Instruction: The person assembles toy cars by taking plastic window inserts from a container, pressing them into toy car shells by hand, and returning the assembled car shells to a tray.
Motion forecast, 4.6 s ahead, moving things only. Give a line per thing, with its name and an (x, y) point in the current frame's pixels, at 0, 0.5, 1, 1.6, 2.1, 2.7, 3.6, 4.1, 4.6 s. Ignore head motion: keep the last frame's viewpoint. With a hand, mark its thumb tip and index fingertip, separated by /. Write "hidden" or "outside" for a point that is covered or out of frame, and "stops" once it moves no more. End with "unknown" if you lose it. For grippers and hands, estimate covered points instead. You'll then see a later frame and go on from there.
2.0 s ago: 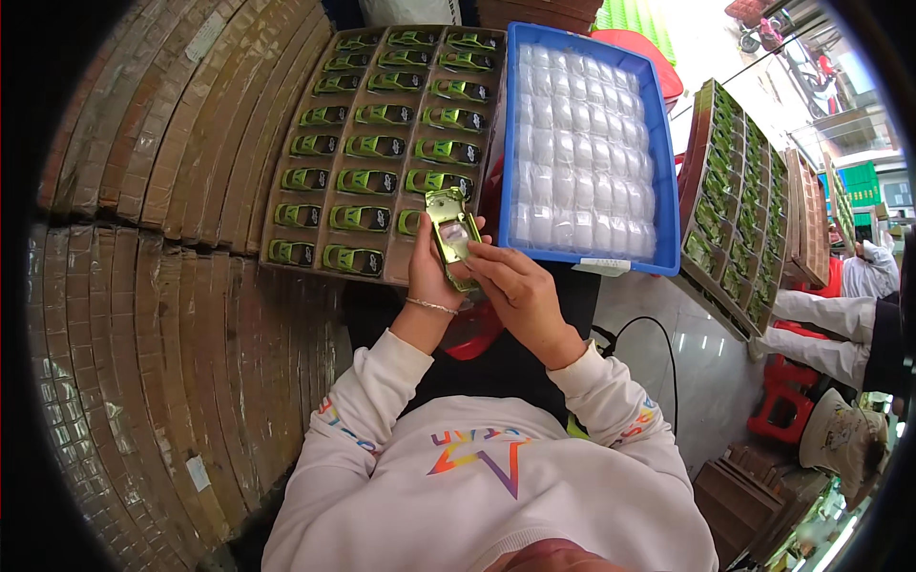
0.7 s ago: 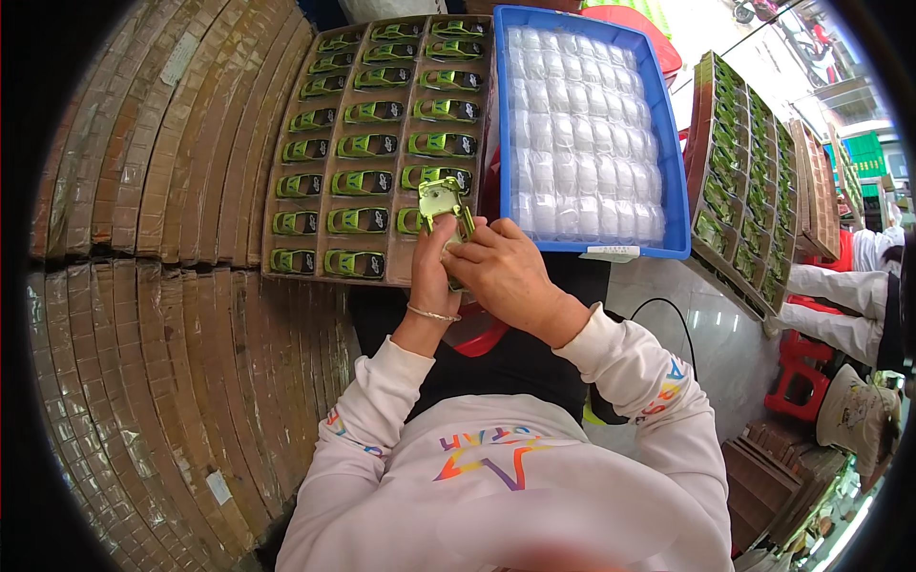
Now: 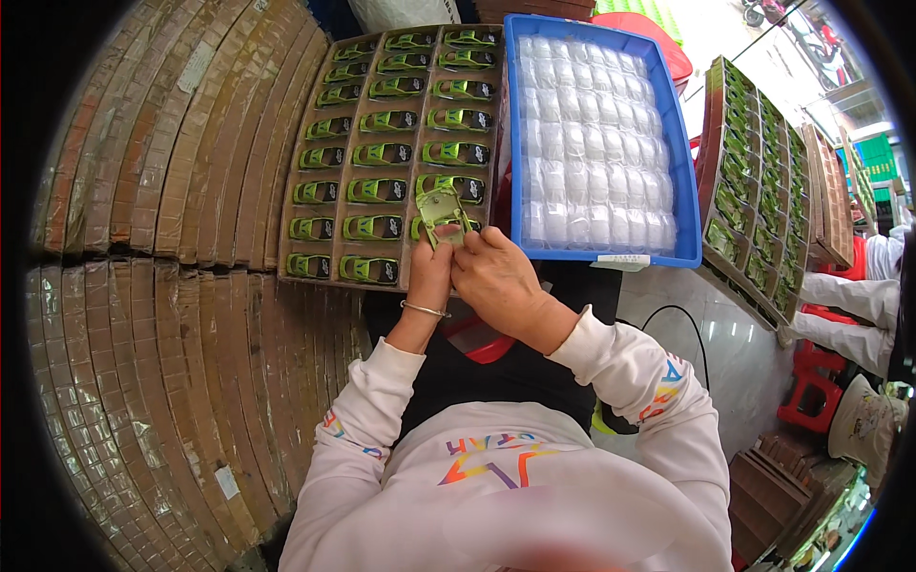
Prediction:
green toy car shell: (445, 223) (455, 226) (453, 228) (460, 237) (450, 245) (453, 269) (414, 266) stops
green toy car shell: (418, 229) (418, 229) (418, 229) (418, 229) (418, 229) (418, 229) (471, 216) (415, 253) (411, 279)
clear plastic window insert: hidden hidden hidden hidden hidden hidden (561, 222) (476, 242) (455, 254)
left hand: (447, 241)/(455, 228) (451, 236)/(461, 222) (445, 244)/(452, 223) (453, 250)/(448, 231) (451, 256)/(451, 239) (438, 260)/(453, 258) (431, 241)/(429, 229) (428, 217)/(454, 191) (421, 220)/(464, 210)
right hand: (468, 283)/(470, 276) (471, 252)/(475, 221) (467, 249)/(460, 221) (469, 257)/(464, 234) (468, 264)/(464, 238) (575, 236)/(571, 218) (568, 243)/(565, 228) (503, 262)/(495, 246) (477, 287)/(461, 271)

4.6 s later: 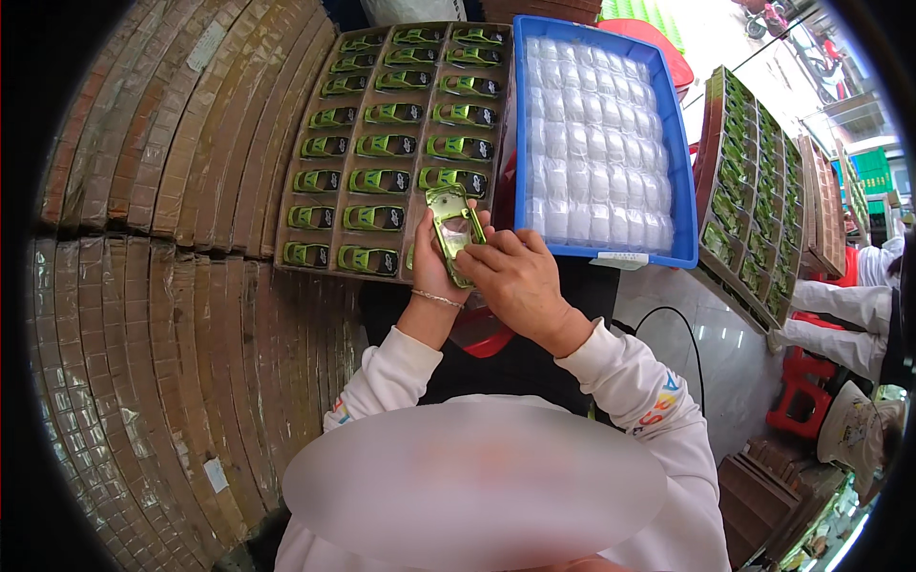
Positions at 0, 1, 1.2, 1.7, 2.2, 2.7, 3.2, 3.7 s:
green toy car shell: (458, 236) (465, 224) (461, 218) (458, 217) (479, 224) (473, 228) (438, 207) (461, 216)
clear plastic window insert: (461, 243) (458, 235) (457, 228) (457, 226) (475, 231) (471, 234) (436, 212) hidden
left hand: (426, 210)/(469, 201) (438, 210)/(474, 204) (452, 236)/(460, 220) (451, 239)/(457, 220) (467, 252)/(471, 217) (463, 255)/(461, 218) (417, 216)/(423, 196) (439, 213)/(452, 203)
right hand: (481, 277)/(466, 260) (478, 271)/(473, 265) (477, 273)/(472, 266) (484, 271)/(479, 268) (480, 251)/(481, 228) (473, 252)/(483, 232) (520, 218)/(520, 190) (590, 202)/(590, 186)

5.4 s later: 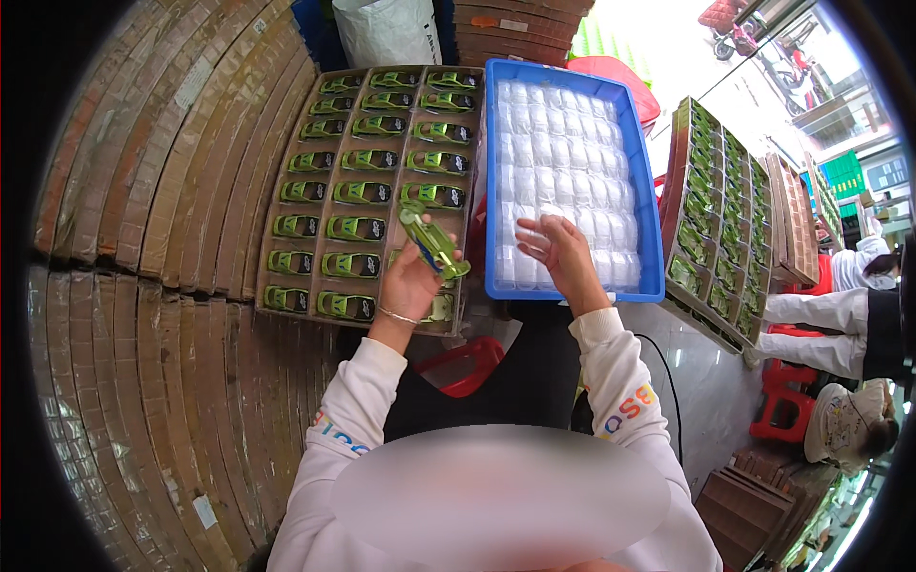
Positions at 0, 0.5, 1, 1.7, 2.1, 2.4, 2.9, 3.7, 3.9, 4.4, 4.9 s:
green toy car shell: (432, 243) (436, 262) (439, 270) (442, 256) (438, 253) (441, 249) (446, 248) (444, 242) (437, 251) (455, 249) (407, 227)
clear plastic window insert: (527, 233) (448, 278) (440, 275) (439, 266) (439, 262) (438, 259) (440, 256) (439, 248) (433, 255) (442, 255) (399, 237)
left hand: (415, 247)/(428, 218) (403, 241)/(443, 235) (408, 247)/(450, 245) (428, 251)/(444, 247) (432, 273)/(441, 268) (434, 271)/(444, 261) (435, 268)/(444, 256) (436, 263)/(442, 245) (434, 265)/(437, 241) (438, 276)/(436, 245) (384, 244)/(386, 225)
right hand: (546, 215)/(544, 217) (469, 290)/(461, 272) (454, 305)/(447, 288) (458, 297)/(456, 296) (458, 307)/(458, 306) (459, 306)/(458, 300) (461, 311)/(463, 301) (462, 295)/(463, 289) (469, 270)/(459, 255) (451, 275)/(453, 248) (503, 266)/(503, 235)

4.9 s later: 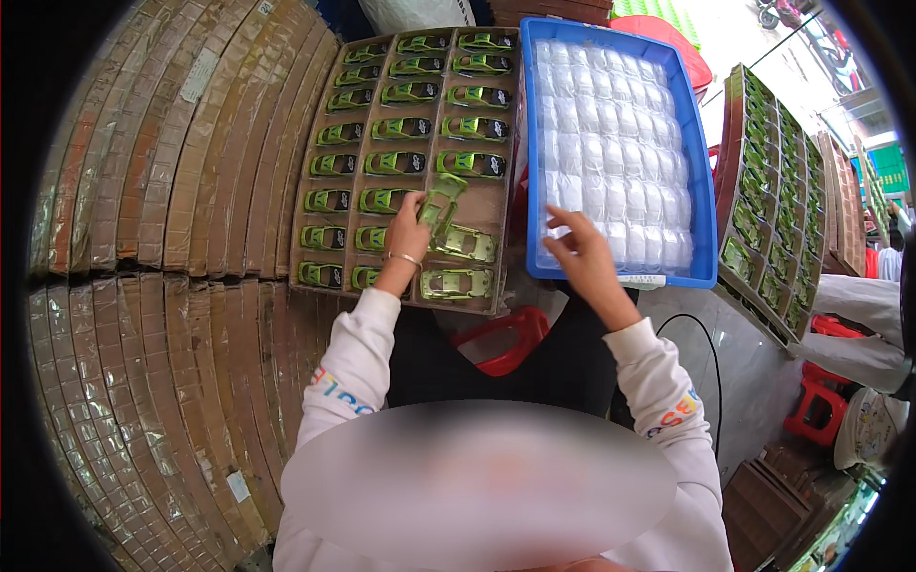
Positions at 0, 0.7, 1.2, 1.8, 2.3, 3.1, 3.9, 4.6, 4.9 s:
green toy car shell: (439, 206) (470, 196) stops
green toy car shell: (471, 163) (479, 164) (450, 142) (443, 221) (469, 250) (477, 226) (458, 228) (455, 201) (478, 166)
clear plastic window insert: hidden hidden (548, 181) (512, 208) (471, 253) hidden (459, 231) (451, 206) hidden
left hand: (422, 216)/(423, 197) (461, 177)/(474, 162) (449, 162)/(444, 150) (402, 202)/(458, 189) (435, 210)/(481, 207) (473, 226)/(487, 217) (466, 245)/(465, 209) (451, 210)/(449, 188) (460, 170)/(473, 154)
right hand: (547, 243)/(548, 210) (578, 213)/(584, 190) (546, 203)/(551, 176) (547, 228)/(540, 217) (497, 290)/(479, 274) (494, 275)/(489, 269) (531, 267)/(506, 248) (598, 229)/(589, 216) (603, 205)/(605, 189)

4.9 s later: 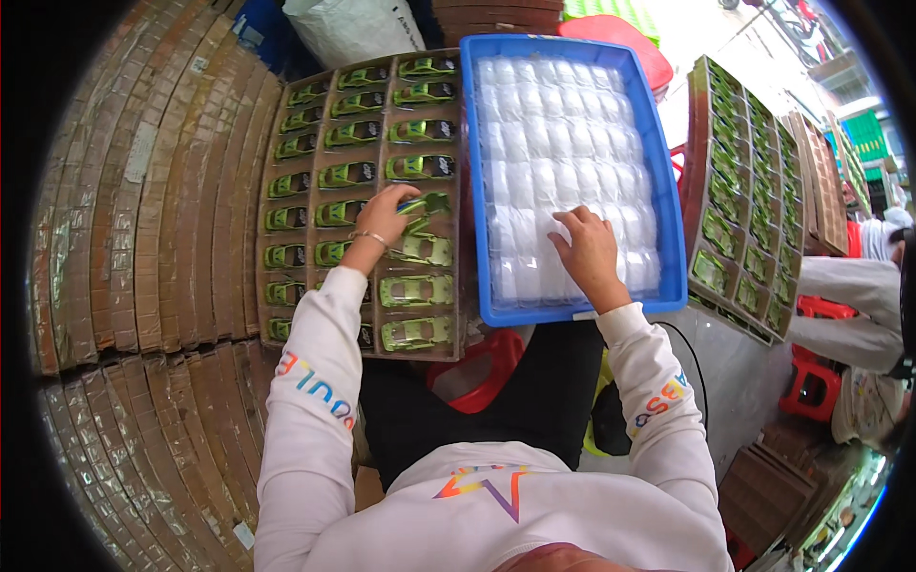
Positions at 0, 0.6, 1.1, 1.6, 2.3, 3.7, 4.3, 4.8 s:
green toy car shell: (421, 167) (425, 168) (419, 146) (393, 215) (436, 279) (439, 285) (447, 275) (428, 268)
clear plastic window insert: hidden hidden hidden (538, 246) (435, 298) (440, 297) (436, 285) (433, 277)
left hand: (405, 212)/(416, 193) (407, 180)/(420, 162) (406, 167)/(395, 146) (376, 228)/(396, 197) (401, 251)/(446, 252) (408, 256)/(448, 258) (447, 269)/(458, 269) (428, 271)/(437, 250)
right hand: (555, 235)/(556, 218) (544, 250)/(549, 216) (540, 250)/(560, 224) (538, 246)/(538, 243) (464, 321)/(449, 302) (443, 331)/(443, 323) (460, 323)/(457, 323) (470, 303)/(454, 291)

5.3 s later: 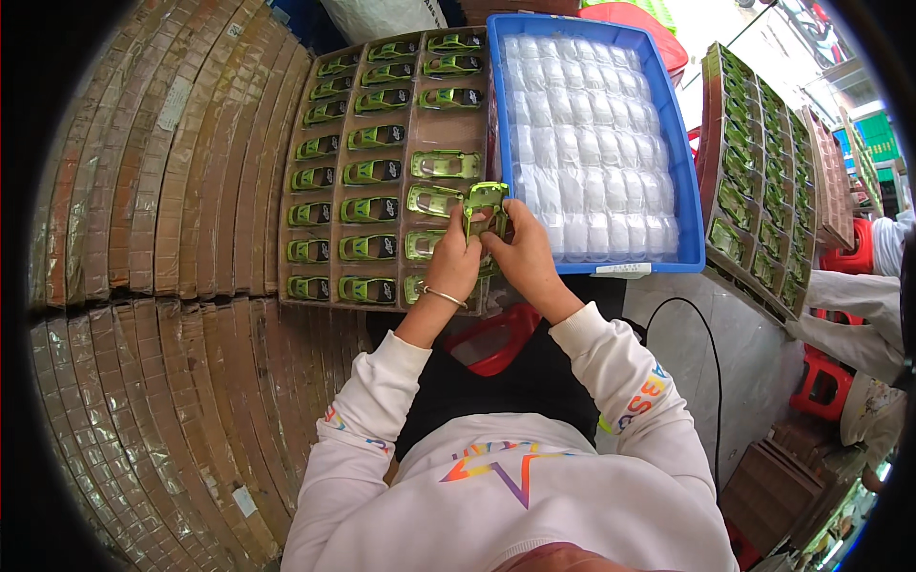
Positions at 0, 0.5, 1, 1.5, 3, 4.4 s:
green toy car shell: (484, 214) (481, 213) (491, 201) (416, 143) (446, 124) (446, 124)
green toy car shell: (449, 99) (449, 99) (449, 99) (449, 99) (443, 70) (498, 231)
clear plastic window insert: (484, 220) (481, 219) (488, 207) (413, 148) hidden hidden
left hand: (473, 239)/(465, 209) (473, 238)/(462, 203) (476, 224)/(472, 192) (396, 156)/(399, 138) (424, 88)/(423, 67) (511, 227)/(509, 225)
right hand: (487, 234)/(494, 213) (486, 228)/(498, 202) (494, 222)/(506, 196) (555, 236)/(555, 221) (553, 251)/(561, 220) (541, 262)/(523, 209)

